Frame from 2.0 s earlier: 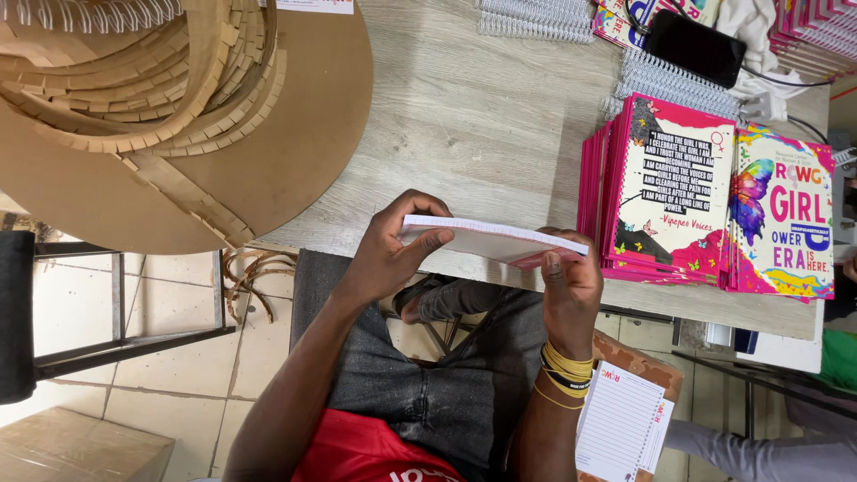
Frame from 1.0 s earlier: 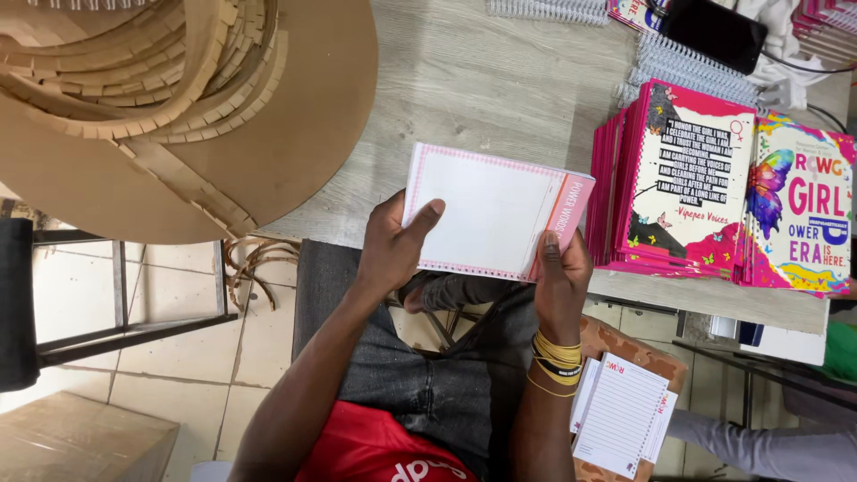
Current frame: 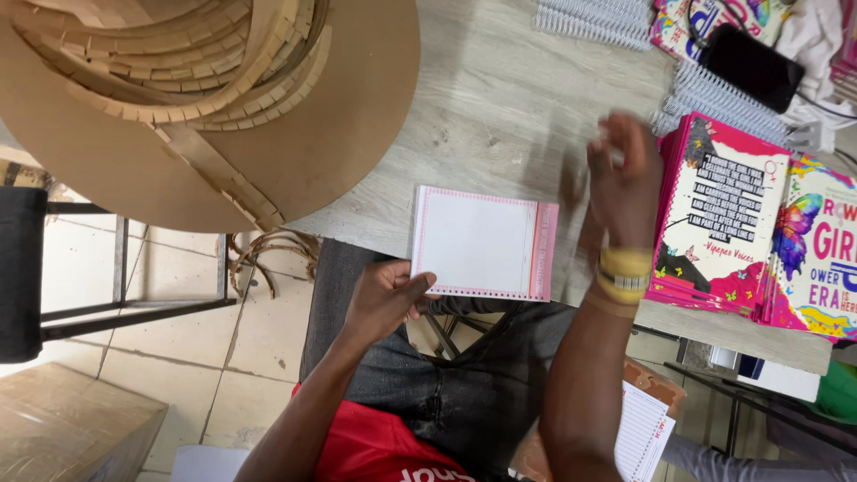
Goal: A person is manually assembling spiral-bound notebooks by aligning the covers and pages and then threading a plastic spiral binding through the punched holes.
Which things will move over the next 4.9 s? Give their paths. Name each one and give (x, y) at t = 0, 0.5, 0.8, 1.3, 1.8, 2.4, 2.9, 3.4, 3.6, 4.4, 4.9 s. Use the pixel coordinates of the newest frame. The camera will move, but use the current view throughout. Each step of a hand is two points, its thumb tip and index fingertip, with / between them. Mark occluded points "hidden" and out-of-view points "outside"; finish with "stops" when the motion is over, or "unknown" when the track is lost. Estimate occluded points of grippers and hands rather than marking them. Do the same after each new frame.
white spiral binding coil: hidden hidden hidden hidden (488, 150) (425, 191) (477, 303) (492, 310) (478, 312) (495, 306) (496, 306)
bunch of white spiral coils: (592, 27) (544, 32) (531, 80) (521, 99) (546, 141) stops
left hand: (432, 287)/(432, 294) (440, 286)/(421, 306) (439, 285)/(430, 302) (437, 286)/(440, 286) (438, 286)/(438, 291) (439, 286)/(439, 285) (434, 294)/(436, 292) (439, 294)/(438, 293) (437, 295)/(437, 296) (440, 307)/(438, 294) (441, 307)/(441, 302)
right hand: (595, 149)/(605, 127) (562, 86)/(567, 47) (535, 129)/(574, 76) (523, 127)/(531, 101) (599, 80)/(628, 61) (460, 240)/(480, 228) (469, 309)/(466, 306) (459, 312)/(459, 308) (455, 307)/(461, 305) (456, 317)/(454, 336) (453, 307)/(455, 330)

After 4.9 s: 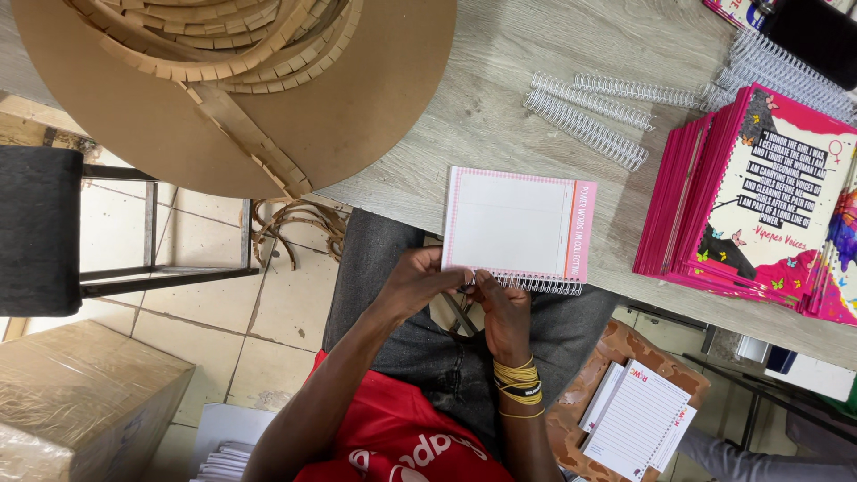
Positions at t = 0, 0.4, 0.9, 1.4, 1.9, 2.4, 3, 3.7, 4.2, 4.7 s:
stack of punched pages with pink border: (518, 226) (517, 229) (518, 228) (519, 228) (511, 220) (511, 222) (511, 221) (513, 218) (574, 239) (535, 264)
white spiral binding coil: (522, 284) (520, 283) (522, 284) (521, 283) (500, 277) (503, 278) (504, 276) (511, 275) (602, 314) (590, 308)
left hand: (469, 281)/(468, 276) (472, 279)/(465, 288) (462, 286)/(462, 290) (470, 283)/(467, 286) (458, 266)/(455, 272) (465, 271)/(461, 281) (465, 268)/(452, 280) (472, 265)/(463, 289) (473, 281)/(463, 234) (464, 276)/(487, 260)
right hand: (480, 281)/(480, 305) (474, 280)/(477, 301) (478, 279)/(480, 299) (498, 279)/(497, 295) (561, 283)/(555, 294) (566, 275)/(546, 306) (572, 282)/(549, 302) (526, 308)/(529, 315) (585, 302)/(581, 287) (596, 298)/(574, 310)

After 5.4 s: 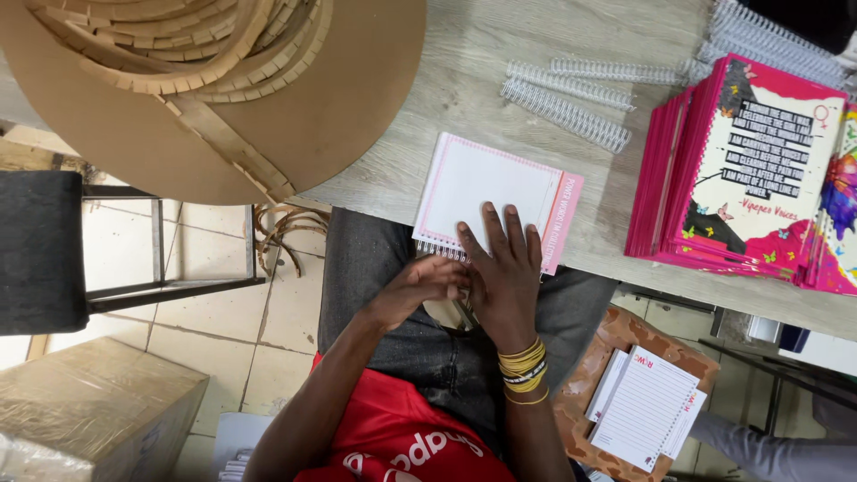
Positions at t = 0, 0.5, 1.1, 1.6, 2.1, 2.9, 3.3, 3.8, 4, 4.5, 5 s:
stack of punched pages with pink border: (495, 204) (492, 201) (484, 189) stops
white spiral binding coil: (449, 253) (458, 257) (472, 246) (487, 247) stops
butterfly 'Girl Power Era' cover: (838, 205) (838, 205) (838, 205) (838, 205) outside outside (850, 269) (773, 168) (731, 157) (622, 208) (541, 168)
pink and cream quote cover: (759, 162) (759, 162) (759, 162) (759, 162) (759, 162) (741, 179) (759, 139) (716, 258) (662, 262) (619, 208) (554, 186)
left hand: (464, 298)/(469, 275) (443, 246)/(439, 262) (404, 235)/(431, 274) (454, 265)/(460, 297) (693, 287)/(690, 284) (663, 261)/(696, 240) (637, 207)/(677, 195) (624, 333)/(661, 327) (618, 283)/(588, 195) (527, 205)/(535, 176) (485, 196)/(476, 172)
right hand: (475, 268)/(458, 232) (474, 264)/(447, 239) (519, 267)/(534, 236) (814, 293)/(834, 271) outside (842, 359)/outside (825, 360)/(837, 348) (715, 336)/(716, 320) (667, 345)/(671, 313) (607, 230)/(619, 210) (543, 215)/(552, 196)

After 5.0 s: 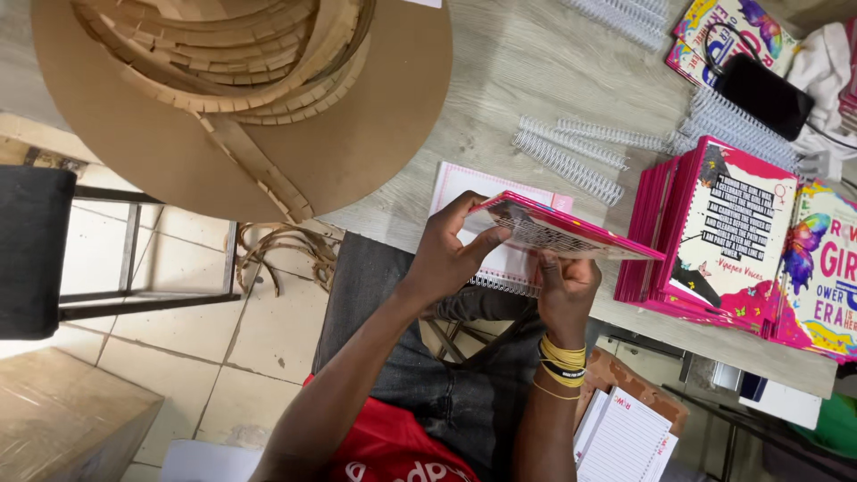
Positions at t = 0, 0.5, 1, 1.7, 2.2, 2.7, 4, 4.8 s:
stack of punched pages with pink border: (498, 225) (492, 228) (437, 233) (451, 232) (450, 234) (447, 233) (499, 289) (539, 344)
white spiral binding coil: (498, 285) (485, 282) (476, 277) (500, 252) (498, 254) (497, 255) (538, 333) (583, 379)
butterfly 'Girl Power Era' cover: (569, 220) (677, 317) (659, 331) hidden hidden hidden hidden hidden
pink and cream quote cover: (562, 233) (678, 329) (647, 340) (582, 285) (568, 282) (549, 288) (437, 286) (488, 300)
left hand: (509, 238)/(500, 215) (436, 267)/(435, 284) (433, 314)/(445, 326) (482, 315)/(487, 328) (477, 320)/(479, 326) (471, 321)/(464, 308) (502, 378)/(491, 358) (507, 344)/(511, 334)
right hand: (549, 258)/(557, 241) (626, 331)/(652, 298) (622, 363)/(638, 323) (592, 335)/(590, 325) (587, 323)/(581, 316) (574, 322)/(568, 310) (522, 339)/(535, 371) (553, 402)/(544, 394)

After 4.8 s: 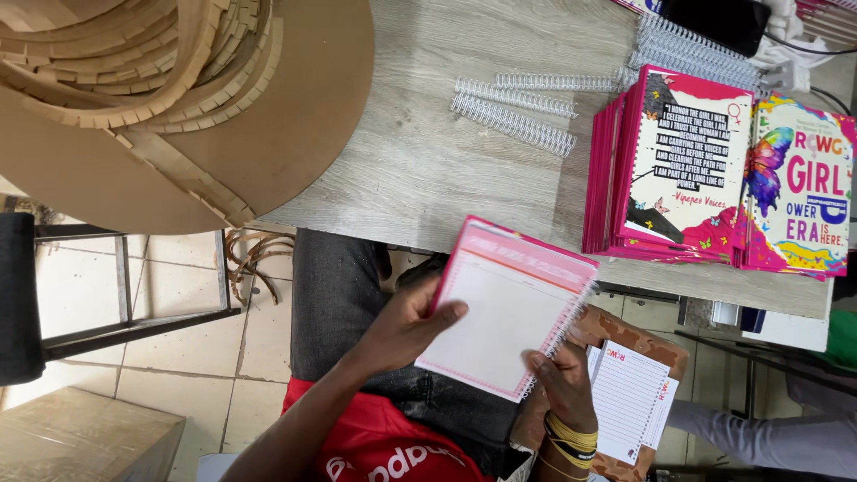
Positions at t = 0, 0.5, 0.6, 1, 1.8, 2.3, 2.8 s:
stack of punched pages with pink border: (508, 309) (428, 260) (470, 265) outside (760, 312) stops
white spiral binding coil: (558, 337) (476, 230) (521, 232) outside hidden hidden hidden
left hand: (463, 315)/(472, 304) (401, 299)/(402, 274) (420, 301)/(435, 286) (436, 268)/(439, 238) unknown
right hand: (537, 365)/(529, 358) (457, 337)/(455, 323) (505, 340)/(504, 315) (811, 415)/(821, 381) (702, 331)/(696, 329) (658, 366)/(655, 365) (616, 369)/(614, 344)

